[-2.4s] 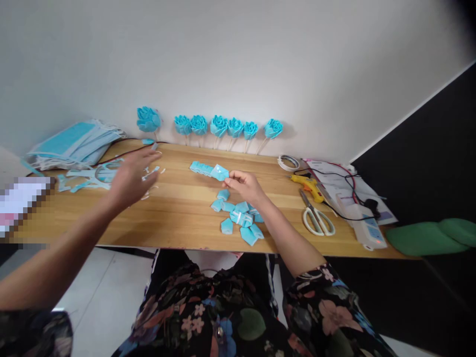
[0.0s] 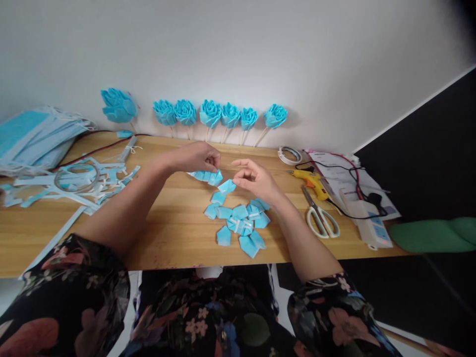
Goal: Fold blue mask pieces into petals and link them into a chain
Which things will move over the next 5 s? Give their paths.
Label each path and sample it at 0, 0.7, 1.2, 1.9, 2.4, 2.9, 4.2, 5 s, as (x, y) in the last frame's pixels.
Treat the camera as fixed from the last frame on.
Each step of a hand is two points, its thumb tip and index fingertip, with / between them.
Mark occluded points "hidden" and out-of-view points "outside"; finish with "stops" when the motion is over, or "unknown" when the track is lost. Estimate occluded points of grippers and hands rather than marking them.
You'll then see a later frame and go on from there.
chain of linked blue petals: (206, 177) (206, 177) (206, 177) (206, 177) (191, 173) (191, 172) (194, 172) (198, 164)
folded blue mask petal: (227, 186) (226, 185) (219, 192) (209, 187) (209, 187) (209, 187) (210, 185) hidden
left hand: (215, 171)/(214, 172) (197, 181)/(206, 179) (192, 189)/(202, 188) (192, 190)/(201, 187) (194, 189)/(198, 191) (192, 186)/(202, 187) (196, 190)/(203, 189) (200, 184)/(206, 177)
right hand: (233, 181)/(231, 166) (231, 179)/(229, 173) (225, 185)/(223, 179) (215, 182)/(214, 179) (215, 182)/(214, 182) (216, 181)/(213, 182) (222, 176)/(213, 175) (212, 164)/(213, 166)

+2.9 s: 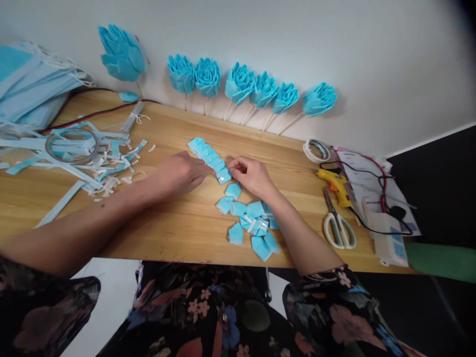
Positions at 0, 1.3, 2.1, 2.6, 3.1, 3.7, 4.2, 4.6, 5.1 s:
chain of linked blue petals: (209, 159) (210, 158) (219, 149) (234, 144) (220, 153) (215, 152) (205, 146) (210, 147) (214, 155)
left hand: (206, 174)/(216, 176) (209, 178)/(216, 177) (216, 173)/(223, 165) (211, 171)/(224, 160) (212, 175)/(225, 167) (226, 173)/(219, 179) (214, 160)/(204, 166) (217, 165)/(207, 167) (217, 167)/(207, 171)
right hand: (231, 171)/(228, 171) (240, 165)/(228, 162) (230, 149)/(231, 152) (242, 147)/(244, 149) (230, 163)/(232, 147) (228, 164)/(228, 146) (230, 160)/(223, 147) (218, 173)/(217, 164) (225, 168)/(218, 164)

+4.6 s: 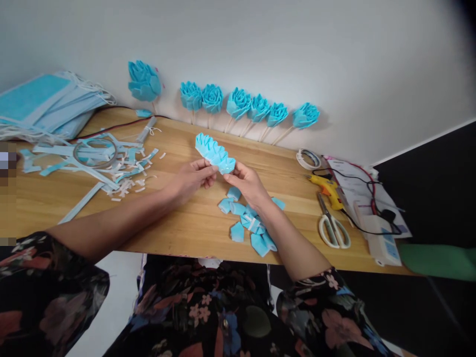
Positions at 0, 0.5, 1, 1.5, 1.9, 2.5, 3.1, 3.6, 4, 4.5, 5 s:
chain of linked blue petals: (215, 154) (219, 160) (221, 160) (222, 162) (225, 169) (223, 168) (223, 168) (226, 172) (219, 172) (221, 180) (223, 186)
right hand: (221, 175)/(220, 169) (228, 171)/(222, 168) (229, 168)/(230, 175) (229, 169)/(228, 175) (233, 164)/(231, 172) (232, 166)/(228, 172) (225, 170)/(228, 176) (230, 167)/(234, 179) (225, 170)/(224, 179) (227, 169)/(232, 180) (230, 166)/(231, 173)

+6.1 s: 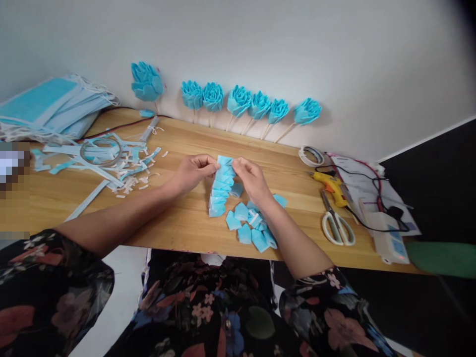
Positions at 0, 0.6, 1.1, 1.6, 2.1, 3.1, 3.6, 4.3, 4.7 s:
chain of linked blue petals: (222, 185) (224, 180) (224, 173) (224, 169) (226, 168) (223, 169) (225, 166) (227, 162) (223, 159)

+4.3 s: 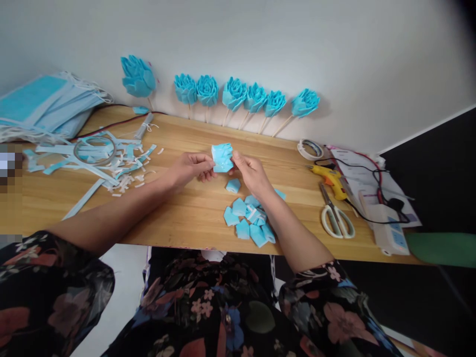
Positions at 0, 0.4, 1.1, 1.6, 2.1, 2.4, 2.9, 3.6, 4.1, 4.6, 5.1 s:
chain of linked blue petals: (222, 158) (219, 154) (201, 131) (204, 144) (198, 139) (197, 137) (203, 148) (217, 158) (218, 156) (211, 155) (208, 154)
left hand: (219, 165)/(214, 173) (217, 161)/(212, 169) (210, 140)/(212, 145) (210, 144)/(210, 150) (173, 124)/(177, 122) (168, 124)/(173, 123) (178, 127)/(183, 128) (223, 169)/(229, 167) (223, 170)/(227, 170) (222, 170)/(222, 170) (226, 166)/(226, 168)
right hand: (233, 152)/(228, 171) (228, 156)/(225, 168) (270, 125)/(255, 129) (275, 174)/(268, 172) (248, 165)/(243, 163) (228, 155)/(226, 147) (232, 159)/(230, 158) (248, 174)/(238, 166) (254, 170)/(245, 165) (249, 172)/(243, 171) (233, 192)/(231, 186)

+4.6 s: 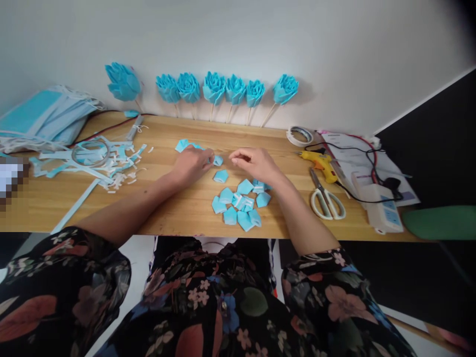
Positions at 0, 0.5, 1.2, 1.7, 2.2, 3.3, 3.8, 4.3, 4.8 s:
chain of linked blue petals: (196, 148) (190, 146) stops
folded blue mask petal: (221, 177) (219, 178) (225, 159) (220, 166) (222, 161) (219, 159) (219, 156) (235, 153) (240, 154)
left hand: (210, 163)/(211, 162) (211, 157)/(212, 159) (220, 159)/(216, 165) (220, 158)/(215, 164) (224, 167)/(219, 170) (221, 162)/(212, 169) (216, 159)/(208, 165) (225, 162)/(224, 162) (236, 164)/(236, 165)
right hand: (234, 161)/(230, 161) (220, 182)/(220, 177) (225, 166)/(221, 153) (224, 170)/(218, 159) (225, 165)/(220, 156) (226, 160)/(228, 165) (225, 163)/(226, 169) (240, 160)/(237, 163) (244, 167)/(239, 168)

